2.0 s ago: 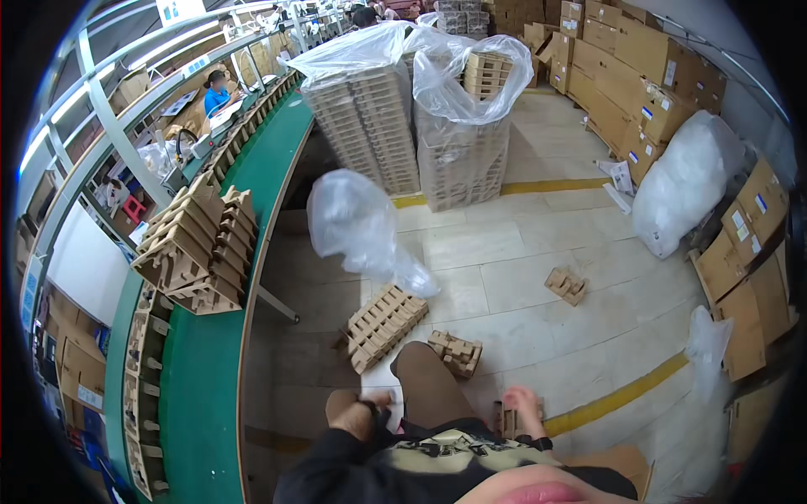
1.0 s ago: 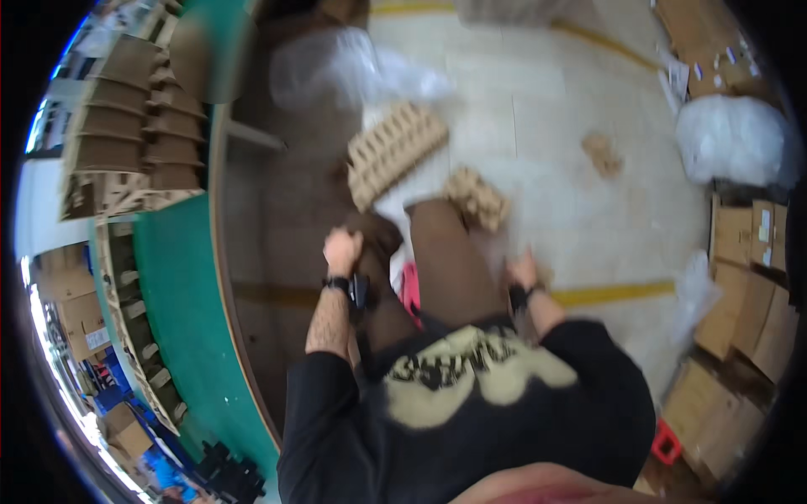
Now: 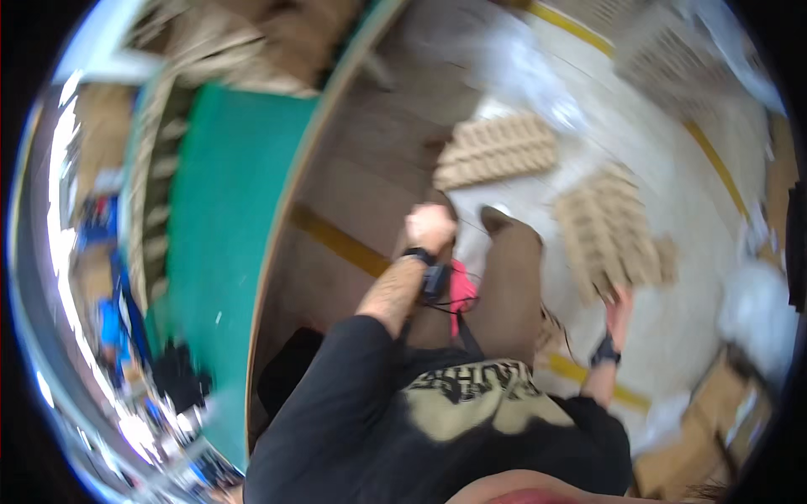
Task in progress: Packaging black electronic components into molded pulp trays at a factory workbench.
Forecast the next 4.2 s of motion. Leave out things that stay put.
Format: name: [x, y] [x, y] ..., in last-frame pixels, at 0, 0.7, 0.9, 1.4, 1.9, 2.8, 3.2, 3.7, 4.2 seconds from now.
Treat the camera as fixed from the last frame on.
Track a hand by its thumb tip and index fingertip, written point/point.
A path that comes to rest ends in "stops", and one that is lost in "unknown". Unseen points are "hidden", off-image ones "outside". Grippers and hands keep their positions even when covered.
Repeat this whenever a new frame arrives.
medium stack of pulp trays: [608, 233] [184, 238] [188, 218] [184, 206] [184, 206] hidden hidden hidden hidden
short stack of pulp trays: hidden hidden hidden hidden hidden [535, 339] [535, 341] [539, 355] [575, 302]
left hand: [442, 222]/[437, 221] [426, 223]/[419, 213] [425, 234]/[421, 221] [427, 246]/[427, 235] [424, 248]/[422, 236] [436, 219]/[431, 219] [460, 201]/[456, 201] [523, 272]/[514, 268] [624, 213]/[621, 209]
right hand: [618, 285]/[623, 272] [340, 271]/[337, 237] [375, 281]/[352, 259] [472, 287]/[471, 274] [469, 289]/[468, 276] [529, 336]/[544, 347] [534, 327]/[561, 339] [564, 340]/[590, 349] [615, 314]/[601, 338]

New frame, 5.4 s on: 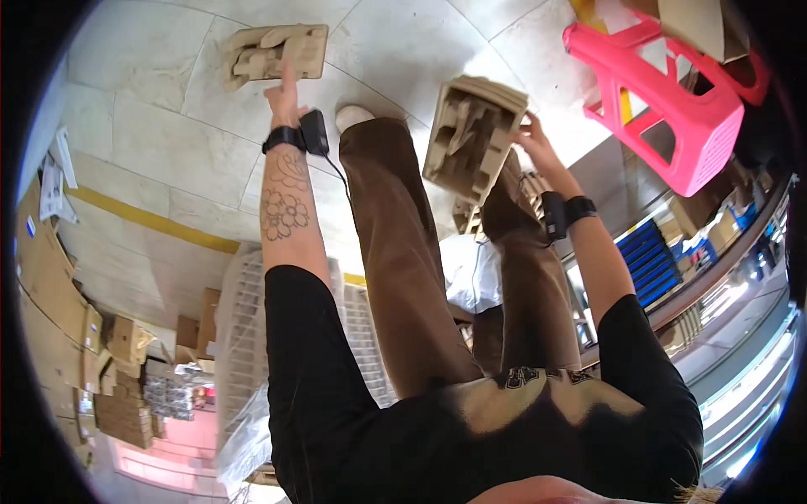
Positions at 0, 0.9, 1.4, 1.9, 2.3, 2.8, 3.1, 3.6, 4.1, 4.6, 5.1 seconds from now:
short stack of pulp trays: [473, 139] [513, 263] [543, 362] [534, 355] [532, 353] [516, 362] [540, 390] [550, 453] hidden hidden hidden
long stack of pulp trays: [510, 200] [510, 200] [510, 200] [510, 200] [510, 200] [491, 206] [531, 211] [564, 265] [583, 386] [510, 334] [536, 441]
molded pulp tray: [277, 54] [513, 86] [540, 275] [542, 315] [503, 306] [490, 305] [524, 324] [595, 373] hidden hidden hidden
left hand: [291, 76]/[283, 89] [469, 68]/[466, 60] [518, 247]/[512, 235] [541, 297]/[529, 285] [519, 294]/[508, 283] [504, 288]/[498, 280] [542, 321]/[536, 306] [615, 388]/[610, 361] unknown
right hand: [508, 133]/[518, 111] [582, 313]/[564, 252] [561, 375]/[554, 337] [521, 312]/[517, 299] [457, 210]/[437, 202] [464, 221]/[449, 211] [490, 230]/[489, 226] [488, 298]/[489, 302] [525, 421]/[530, 417] [510, 344]/[510, 337] [487, 473]/[492, 464]

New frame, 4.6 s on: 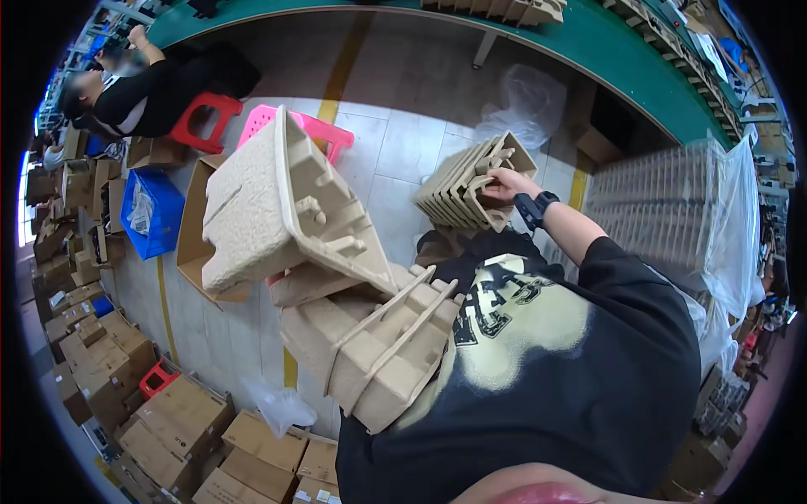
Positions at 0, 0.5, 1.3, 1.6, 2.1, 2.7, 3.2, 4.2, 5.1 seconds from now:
short stack of pulp trays: hidden hidden hidden hidden [328, 241] [255, 18] outside stops
long stack of pulp trays: [474, 184] [548, 147] outside outside stops
right hand: [488, 172]/[485, 172] [629, 201]/[619, 186] outside [575, 2]/outside [462, 234]/[383, 147] [285, 6]/outside outside outside outside

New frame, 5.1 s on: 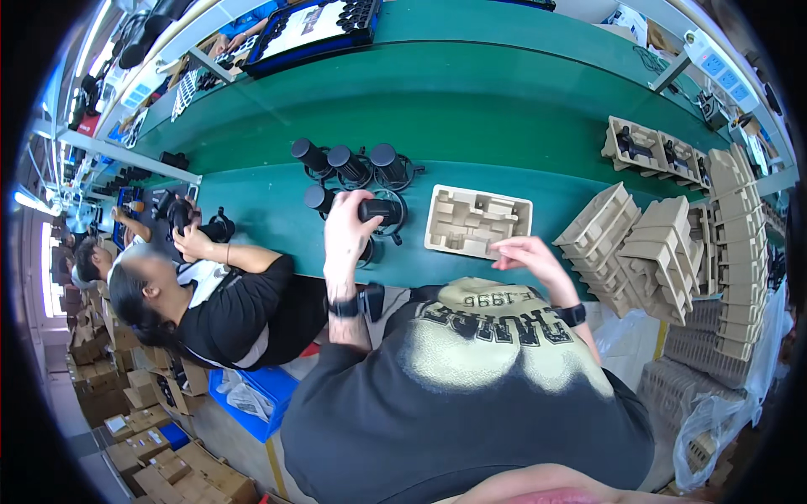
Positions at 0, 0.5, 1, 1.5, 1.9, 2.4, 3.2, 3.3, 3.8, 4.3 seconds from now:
short stack of pulp trays: [658, 256] [658, 256] [658, 256] [658, 256] [658, 256] [658, 256] [665, 266] [665, 263] [606, 202] [478, 228]
molded pulp tray: [478, 223] [478, 223] [478, 223] [476, 223] [481, 218] [512, 154] [632, 150] stops
black cylindrical component: [381, 210] [480, 217] [460, 221] [461, 223] [471, 219] [500, 158] [631, 153] stops
left hand: [378, 219]/[367, 194] [448, 233]/[452, 231] [434, 222]/[443, 206] [428, 219]/[445, 209] [428, 217]/[430, 203] [463, 169]/[460, 162] [643, 265]/[669, 228] [638, 275]/[667, 239] [542, 182]/[550, 144] [435, 247]/[428, 226]
right hand: [502, 253]/[491, 247] [474, 257]/[474, 221] [473, 237]/[461, 211] [482, 245]/[470, 222] [541, 248]/[542, 229] [530, 266]/[536, 244] [519, 262]/[529, 240] [519, 263]/[530, 241] [583, 293]/[574, 286] [532, 211]/[533, 194]

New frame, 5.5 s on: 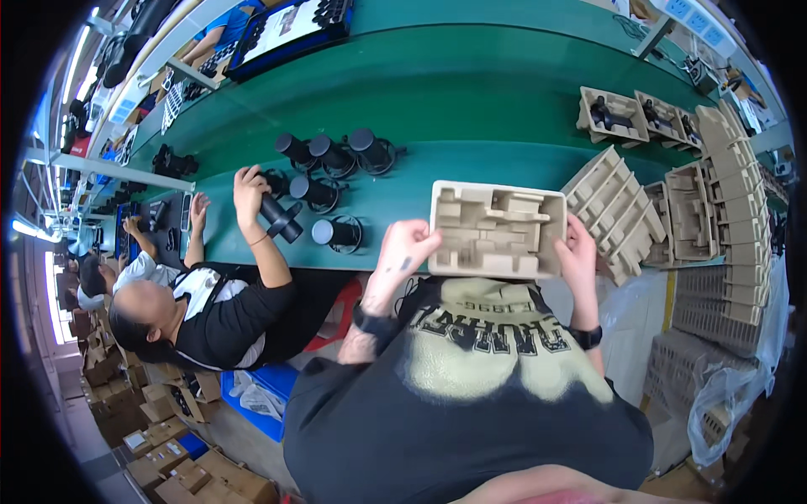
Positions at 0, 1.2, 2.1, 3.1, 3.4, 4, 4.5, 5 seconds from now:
short stack of pulp trays: [497, 231] [487, 233] [457, 222] [638, 200] stops
black cylindrical component: [337, 233] [337, 233] [337, 233] [401, 225] [430, 214] [441, 238] stops
left hand: [441, 231]/[424, 245] [440, 232]/[430, 239] [390, 238]/[387, 250] [386, 234]/[411, 230] [388, 247]/[390, 242] [425, 228]/[414, 199] [425, 214]/[418, 194] [355, 141]/[345, 135]
right hand: [558, 235]/[564, 209] [539, 185]/[548, 175] [528, 228]/[533, 199] [449, 262]/[439, 208] [453, 236]/[445, 201] [505, 215]/[496, 205] [539, 211]/[531, 202] [490, 202]/[487, 175]

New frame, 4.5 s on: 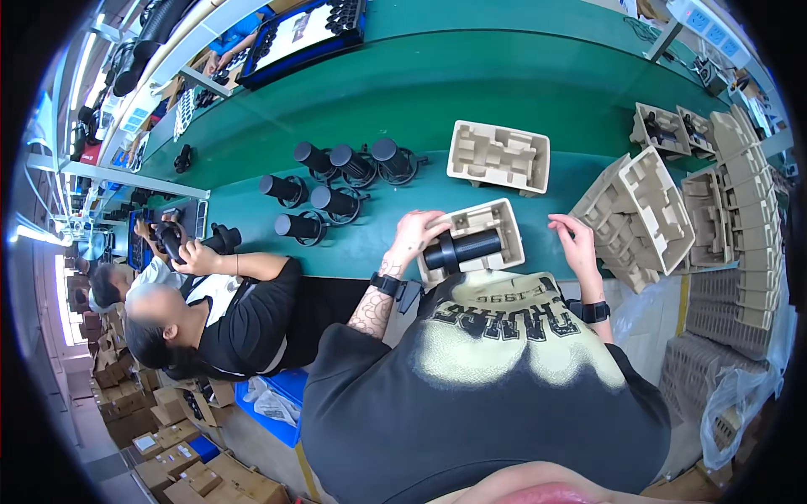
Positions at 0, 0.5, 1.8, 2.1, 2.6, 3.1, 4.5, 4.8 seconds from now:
molded pulp tray: [498, 156] [498, 156] [504, 170] [495, 177] [510, 183] [587, 129] [669, 122] [669, 122]
molded pulp tray: [470, 243] [465, 241] [400, 237] [402, 229] [422, 214] [514, 88] [610, 101] [610, 101]
black cylindrical component: [462, 248] [460, 248] [400, 244] [389, 249] [405, 223] [503, 87] [606, 101] [606, 101]
black cylindrical component: [393, 160] [390, 155] [495, 176] [487, 184] [503, 187] [581, 132] [666, 121] [666, 121]
left hand: [445, 228]/[438, 207] [374, 155]/[363, 148] [369, 243]/[361, 240] [443, 194]/[431, 212] [470, 188]/[450, 198] [563, 103]/[547, 106] [771, 286]/[723, 263] [692, 364]/[635, 346]
right hand: [558, 223]/[551, 214] [512, 216]/[507, 189] [506, 200]/[495, 196] [500, 207]/[493, 209] [549, 249]/[543, 233] [536, 256]/[532, 239] [556, 251]/[553, 240] [657, 274]/[658, 283]

